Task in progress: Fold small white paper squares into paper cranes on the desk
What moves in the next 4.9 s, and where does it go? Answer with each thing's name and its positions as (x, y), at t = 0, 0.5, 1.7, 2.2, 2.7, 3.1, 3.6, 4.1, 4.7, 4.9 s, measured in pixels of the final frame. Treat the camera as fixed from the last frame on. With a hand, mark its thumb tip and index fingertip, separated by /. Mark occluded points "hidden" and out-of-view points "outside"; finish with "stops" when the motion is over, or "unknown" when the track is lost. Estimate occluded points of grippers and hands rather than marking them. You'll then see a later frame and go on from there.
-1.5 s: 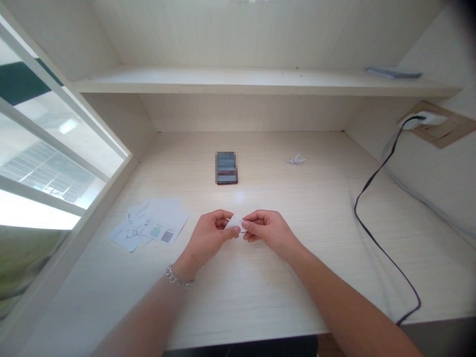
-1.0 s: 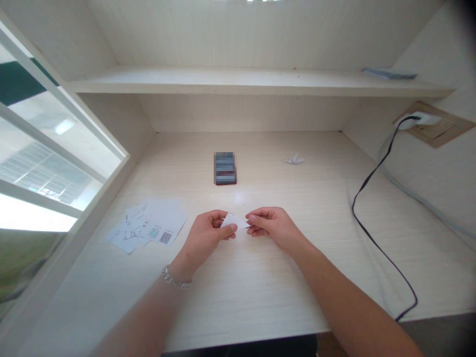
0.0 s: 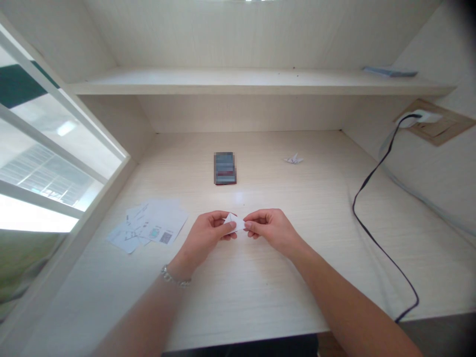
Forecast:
folded white paper square: (235, 222) (235, 219) (237, 225) (236, 236) (237, 237) (233, 230) (231, 223) (236, 226) (238, 233) (227, 223)
left hand: (239, 224)/(240, 220) (235, 222)/(236, 216) (244, 230)/(241, 224) (240, 222)/(241, 228) (242, 223)/(241, 228) (233, 217)/(231, 223) (228, 214)/(228, 218) (232, 217)/(232, 221) (239, 222)/(237, 228) (227, 215)/(226, 219)
right hand: (244, 224)/(242, 224) (252, 213)/(249, 213) (242, 223)/(245, 230) (241, 227)/(246, 234) (243, 227)/(246, 233) (244, 225)/(244, 232) (248, 221)/(248, 225) (247, 225)/(248, 228) (252, 235)/(253, 236) (256, 229)/(258, 233)

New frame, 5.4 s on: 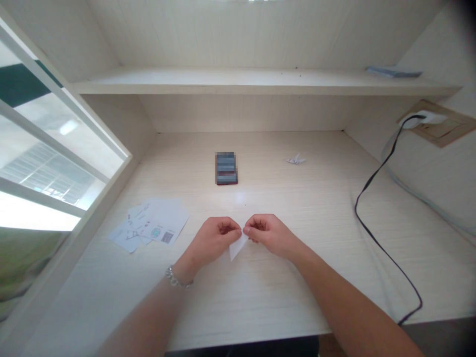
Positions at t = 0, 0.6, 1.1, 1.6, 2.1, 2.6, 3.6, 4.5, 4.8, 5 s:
folded white paper square: (237, 246) (252, 241) (248, 247) (247, 244) (242, 235) (242, 245) (247, 229) (243, 216) (245, 222) (244, 222)
left hand: (239, 231)/(243, 235) (232, 236)/(240, 239) (235, 240)/(243, 244) (235, 237)/(240, 241) (240, 225)/(239, 230) (242, 232)/(242, 237) (242, 227)/(242, 230) (245, 224)/(244, 228) (247, 228)/(246, 231) (247, 228)/(246, 231)
right hand: (246, 230)/(247, 235) (258, 230)/(261, 234) (255, 233)/(257, 238) (255, 232)/(257, 237) (256, 228)/(256, 234) (252, 236)/(249, 240) (258, 215)/(256, 217) (249, 222)/(244, 224) (247, 226)/(243, 228) (246, 228)/(242, 229)

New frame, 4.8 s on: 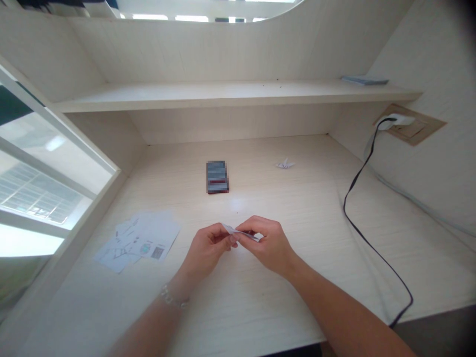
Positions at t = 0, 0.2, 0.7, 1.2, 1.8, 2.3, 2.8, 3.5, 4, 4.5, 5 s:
folded white paper square: (237, 232) (235, 232) (232, 227) (232, 227) (235, 232) (236, 231) (237, 236) (239, 242) (242, 240) (242, 245) (231, 227)
left hand: (238, 238)/(238, 241) (239, 238)/(238, 241) (236, 234)/(237, 238) (236, 233)/(238, 237) (232, 236)/(236, 236) (230, 230)/(235, 228) (231, 232)/(232, 227) (233, 242)/(230, 226) (235, 243)/(231, 229) (233, 243)/(229, 228) (222, 226)/(217, 218)
right hand: (238, 236)/(234, 239) (237, 238)/(233, 240) (239, 234)/(234, 234) (238, 231)/(234, 232) (243, 231)/(237, 234) (239, 238)/(233, 233) (236, 237)/(237, 231) (237, 238)/(237, 232) (241, 239)/(238, 237) (238, 241)/(237, 239) (243, 222)/(238, 219)

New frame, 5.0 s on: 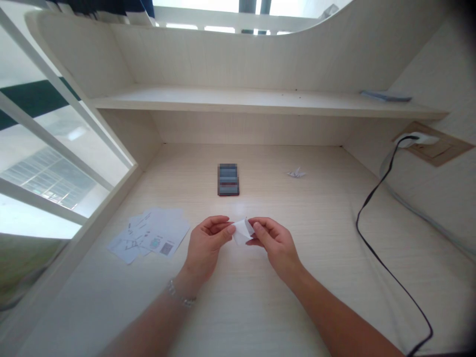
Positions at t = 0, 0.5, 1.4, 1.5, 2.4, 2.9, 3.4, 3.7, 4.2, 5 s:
folded white paper square: (242, 231) (244, 229) (244, 231) (244, 231) (249, 228) (243, 215) (241, 222) (242, 225) stops
left hand: (233, 229)/(228, 220) (247, 241)/(244, 226) (244, 237)/(242, 227) (244, 237)/(242, 227) (251, 232)/(250, 221) (244, 218)/(243, 209) (243, 222)/(243, 213) (243, 225)/(242, 215) (245, 228)/(240, 214) (244, 227)/(243, 218)
right hand: (256, 227)/(250, 223) (252, 232)/(255, 216) (249, 233)/(248, 226) (249, 233)/(248, 226) (255, 227)/(253, 221) (245, 212)/(245, 209) (245, 217)/(245, 214) stops

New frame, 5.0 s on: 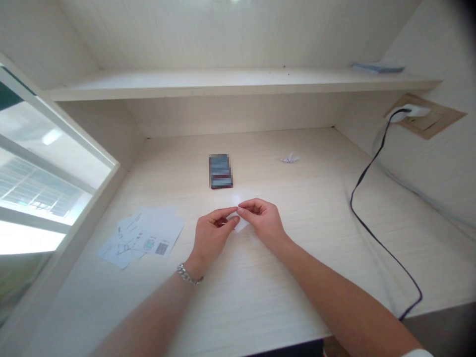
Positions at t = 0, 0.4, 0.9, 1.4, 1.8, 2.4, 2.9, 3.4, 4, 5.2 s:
folded white paper square: (239, 219) (238, 220) (238, 215) (240, 217) (240, 217) (243, 214) (243, 211) (244, 211) (243, 213) (240, 221)
left hand: (238, 220)/(238, 211) (238, 220)/(236, 211) (241, 222)/(236, 207) (239, 221)/(234, 222) (234, 213)/(236, 216) (244, 222)/(239, 217) (242, 219)/(240, 221) (242, 219)/(244, 225) (244, 221)/(244, 229) (240, 218)/(240, 219)
right hand: (239, 212)/(240, 209) (239, 212)/(240, 207) (241, 211)/(242, 206) (243, 207)/(246, 206) (243, 206)/(247, 204) (247, 203)/(249, 203) (248, 202)/(251, 201) (250, 201)/(253, 200) (248, 202)/(251, 202) (240, 211)/(242, 208)

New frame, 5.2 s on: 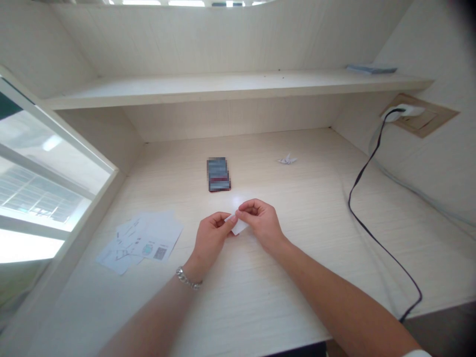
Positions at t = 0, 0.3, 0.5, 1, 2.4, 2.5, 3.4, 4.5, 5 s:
folded white paper square: (238, 223) (240, 227) (235, 221) (232, 215) (230, 213) (231, 214) (232, 220) stops
left hand: (238, 220)/(238, 221) (242, 223)/(243, 225) (237, 218)/(240, 219) (230, 215)/(233, 217) (227, 213)/(228, 215) (228, 214)/(230, 216) (227, 213)/(228, 214) (229, 215)/(229, 216) (232, 216)/(232, 218)
right hand: (238, 213)/(240, 210) (238, 215)/(239, 210) (235, 217)/(237, 206) (230, 220)/(241, 224) (236, 211)/(237, 213) (234, 214)/(238, 216) (237, 211)/(238, 215) (235, 215)/(240, 217) (236, 215)/(241, 218)

